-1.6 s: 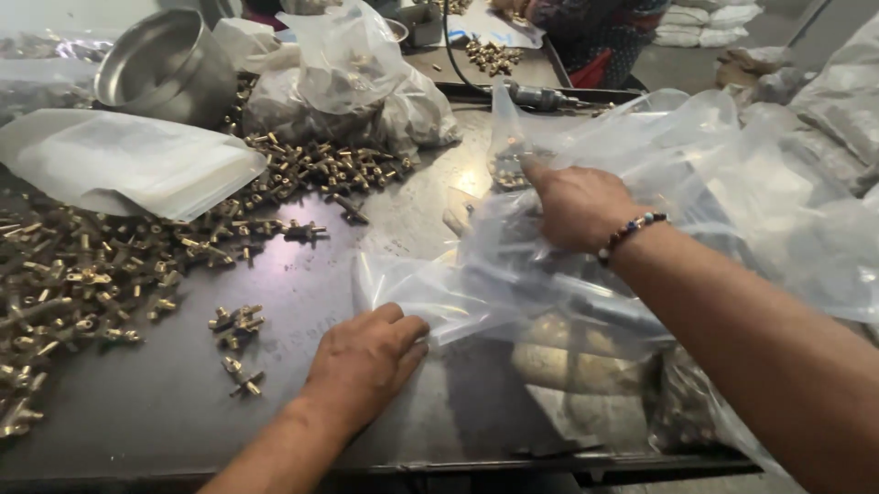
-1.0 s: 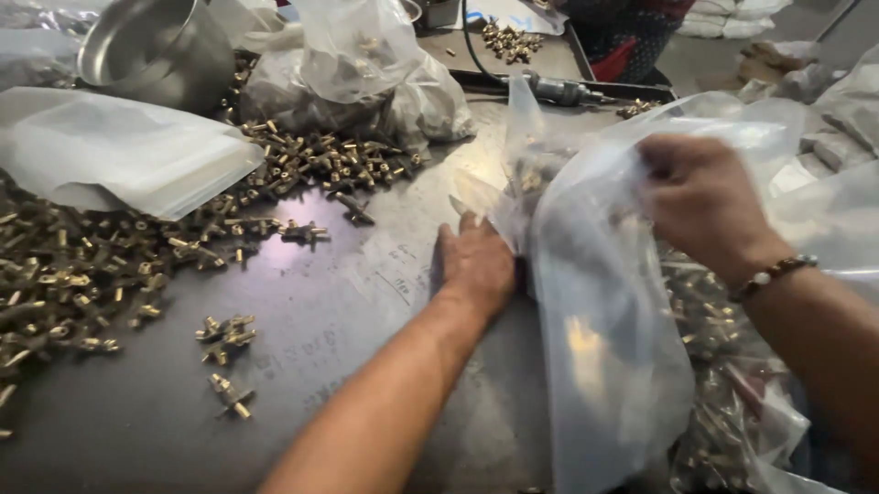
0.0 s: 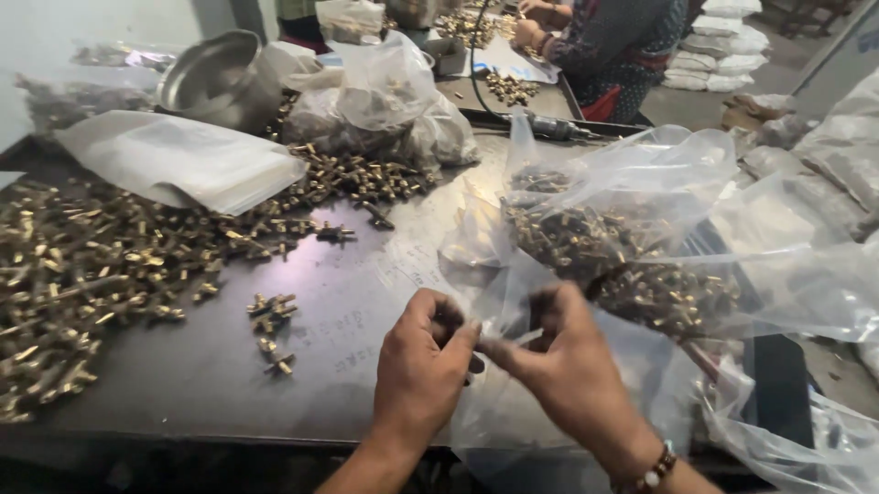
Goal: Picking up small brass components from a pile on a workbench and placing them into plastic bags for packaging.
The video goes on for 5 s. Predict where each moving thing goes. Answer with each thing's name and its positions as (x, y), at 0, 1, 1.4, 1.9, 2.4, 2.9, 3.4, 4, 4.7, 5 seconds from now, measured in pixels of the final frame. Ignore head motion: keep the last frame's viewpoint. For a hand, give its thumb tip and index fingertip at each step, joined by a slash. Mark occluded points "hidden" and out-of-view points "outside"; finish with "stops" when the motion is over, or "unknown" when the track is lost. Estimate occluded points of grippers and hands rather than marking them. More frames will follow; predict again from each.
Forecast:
clear plastic bag: (591, 377) (538, 355) (545, 365) (546, 363) (548, 362) (555, 356) (552, 363) (545, 356) (559, 360) (552, 356)
handful of brass fittings: (272, 329) (272, 329) (285, 351) (314, 377) (314, 377) (350, 393) (343, 363) (353, 395) (455, 364) (453, 370)
left hand: (476, 326)/(471, 321) (398, 376)/(399, 333) (313, 370)/(289, 326) (216, 338)/(211, 303) (282, 359)/(267, 313) (369, 428)/(369, 357) (369, 371)/(361, 332) (364, 424)/(376, 369) (453, 359)/(454, 320) (421, 357)/(413, 326)
right hand: (497, 339)/(527, 300) (497, 404)/(485, 366) (508, 407)/(501, 362) (504, 401)/(499, 359) (501, 401)/(499, 356) (475, 360)/(495, 348) (427, 401)/(447, 334) (426, 403)/(451, 329) (449, 406)/(457, 317) (468, 402)/(477, 314)

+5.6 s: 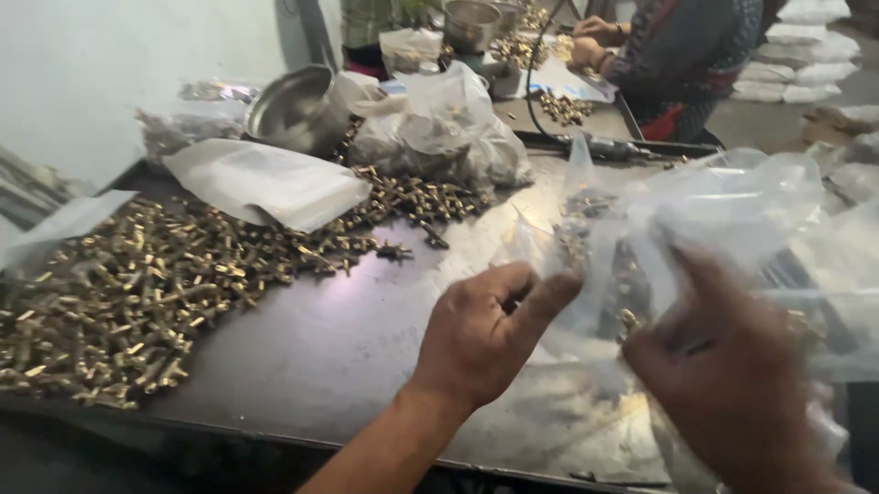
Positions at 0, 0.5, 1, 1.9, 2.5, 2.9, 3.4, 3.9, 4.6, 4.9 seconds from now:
clear plastic bag: (646, 281) (612, 375) (608, 376) (619, 369) (610, 366) (630, 368) (626, 368) (662, 321) (666, 287) (716, 244)
handful of brass fittings: hidden (364, 250) (420, 352) (448, 349) (470, 316) (609, 333) (569, 358) hidden hidden hidden
left hand: (553, 286)/(518, 306) (378, 267)/(362, 240) (342, 331)/(340, 304) (471, 359)/(469, 308) (518, 307)/(509, 318) (644, 322)/(616, 310) (592, 398)/(584, 349) (593, 318)/(588, 318) (428, 350)/(423, 330) (377, 354)/(375, 323)
right hand: (629, 357)/(657, 269) (570, 426)/(566, 356) (572, 418)/(596, 352) (577, 414)/(602, 348) (575, 396)/(584, 310) (605, 397)/(605, 313) (638, 392)/(632, 319) (701, 334)/(697, 249) (731, 242)/(730, 159) (830, 216)/(805, 173)

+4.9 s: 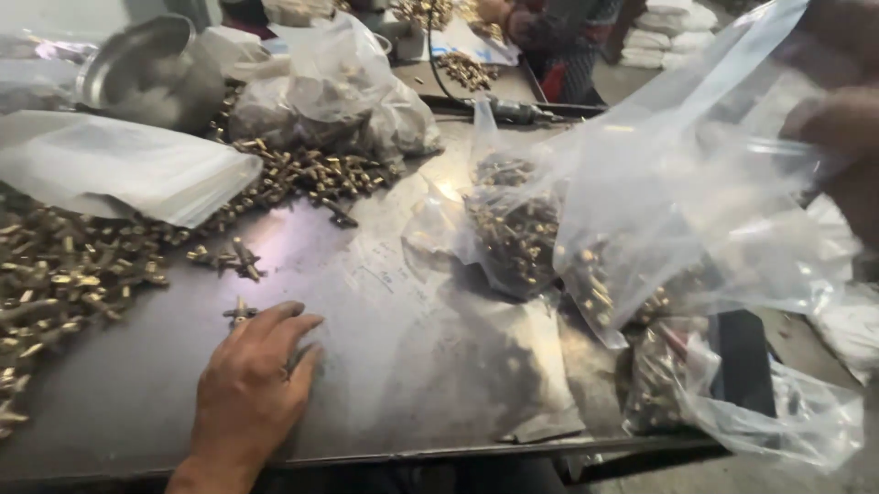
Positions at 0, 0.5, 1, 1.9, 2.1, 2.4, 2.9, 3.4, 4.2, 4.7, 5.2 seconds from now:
clear plastic bag: (659, 220) (565, 354) (554, 362) (556, 355) (559, 355) (559, 350) (538, 350) (545, 283) (544, 304) (522, 302) (533, 310)
handful of brass fittings: (233, 269) (233, 269) (278, 279) (310, 298) (355, 310) (387, 347) (323, 297) (450, 213) hidden hidden hidden
handful of brass fittings: hidden hidden hidden hidden hidden hidden hidden hidden hidden (265, 298) (383, 322)
left hand: (325, 355)/(320, 322) (289, 278)/(249, 238) (295, 301)/(299, 277) (367, 322)/(339, 245) (398, 363)/(390, 279) (425, 392)/(417, 352) (354, 312)/(350, 292) (497, 227)/(488, 211) (232, 265)/(188, 227) (284, 316)/(252, 277) (292, 336)/(280, 318)
right hand: (761, 188)/(739, 147) (567, 401)/(584, 336) (557, 402)/(569, 334) (557, 398)/(576, 337) (556, 394)/(580, 333) (561, 393)/(585, 327) (558, 379)/(568, 305) (543, 333)/(537, 235) (547, 295)/(559, 215) (509, 303)/(513, 228) (543, 315)/(553, 240)

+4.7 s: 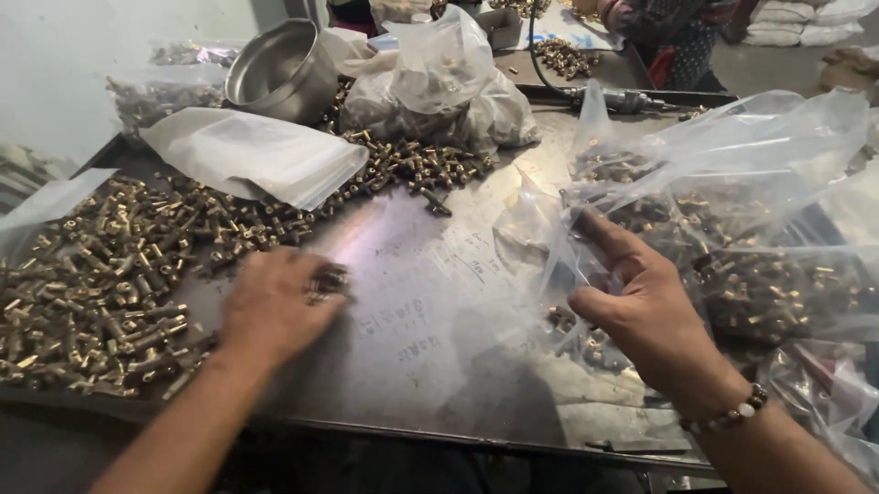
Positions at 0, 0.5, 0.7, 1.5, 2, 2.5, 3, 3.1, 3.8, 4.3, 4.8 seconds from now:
clear plastic bag: (591, 295) (602, 303) (604, 304) (614, 304) (621, 302) (628, 304) (627, 309) (622, 308) (692, 324) (685, 274) (633, 346)
handful of brass fittings: (324, 284) (440, 311) (440, 311) (476, 304) (526, 322) (540, 317) (545, 349) (535, 348) (666, 268) (667, 285) hidden
left hand: (343, 302)/(313, 263) (352, 322)/(340, 303) (366, 311)/(357, 291) (487, 317)/(462, 271) (535, 334)/(518, 307) (560, 323)/(537, 280) (558, 377)/(556, 332) (548, 363)/(545, 333) (685, 275)/(665, 249) (583, 280)/(565, 266) (332, 321)/(328, 276)
right hand: (577, 295)/(581, 215) (614, 309)/(624, 228) (621, 312)/(633, 232) (634, 314)/(644, 240) (632, 320)/(631, 237) (650, 310)/(653, 229) (658, 316)/(652, 227) (657, 322)/(651, 230) (685, 331)/(679, 235) (717, 282)/(746, 169) (638, 396)/(670, 330)

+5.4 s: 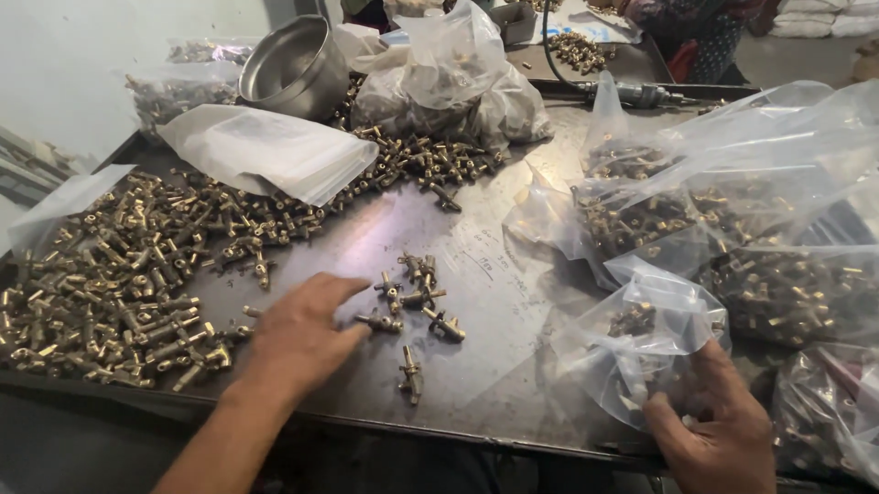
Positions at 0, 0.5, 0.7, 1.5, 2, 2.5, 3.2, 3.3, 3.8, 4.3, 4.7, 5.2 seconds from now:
clear plastic bag: (646, 343) (645, 345) (648, 341) (648, 340) (656, 322) (655, 316) (690, 304) (685, 300) (647, 351) (630, 347) (643, 345) (641, 347)
handful of brass fittings: (409, 313) (462, 325) (493, 343) (492, 343) (532, 364) (498, 330) (661, 316) (668, 317) hidden hidden hidden hidden
handful of brass fittings: hidden hidden hidden (307, 360) (307, 360) (307, 360) (307, 360) (307, 360) (298, 364) (442, 306) (463, 292) (480, 286)
left hand: (362, 332)/(368, 278) (447, 333)/(468, 291) (426, 354)/(431, 306) (486, 377)/(483, 299) (556, 385)/(540, 349) (536, 292)/(526, 290) (668, 304)/(658, 284) (609, 308)/(603, 285) (303, 392)/(275, 332) (408, 329)/(404, 282) (294, 322)/(298, 306) (504, 331)/(494, 291)
right hand: (655, 396)/(687, 327) (657, 396)/(691, 333) (658, 396)/(692, 329) (657, 391)/(692, 325) (692, 368)/(726, 256) (694, 350)/(705, 241) (728, 319)/(731, 214) (733, 323)/(747, 205) (660, 419)/(696, 348) (644, 418)/(678, 342) (650, 418)/(682, 340) (658, 417)/(685, 337)

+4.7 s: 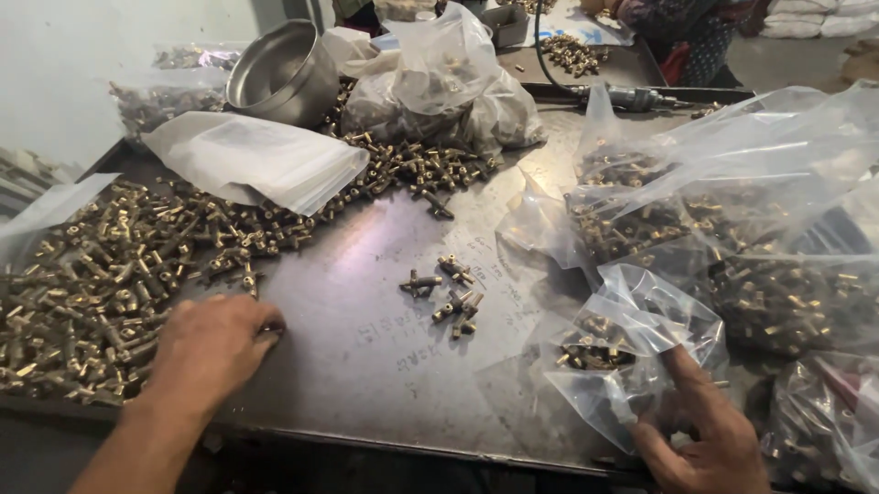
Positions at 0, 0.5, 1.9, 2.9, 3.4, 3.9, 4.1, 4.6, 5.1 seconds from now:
clear plastic bag: (635, 354) (633, 355) (635, 315) (612, 348) (609, 345) (608, 341) (611, 339) (609, 343) (621, 344)
handful of brass fittings: (453, 302) (470, 295) hidden hidden hidden hidden hidden hidden hidden
handful of brass fittings: hidden hidden hidden (378, 342) (378, 342) (354, 337) (353, 305) (404, 317) (334, 255)
left hand: (279, 336)/(284, 319) (495, 342)/(484, 301) (526, 345)/(523, 309) (330, 398)/(323, 328) (303, 374)/(278, 335) (357, 354)/(348, 324) (380, 318)/(354, 274) (429, 320)/(419, 300) (371, 263)/(358, 260)
right hand: (644, 429)/(674, 348) (651, 427)/(677, 345) (684, 326)/(702, 231) (639, 407)/(659, 344) (636, 407)/(660, 339) (635, 405)/(661, 340) (638, 404)/(666, 344) (646, 405)/(668, 328) (660, 392)/(669, 318)

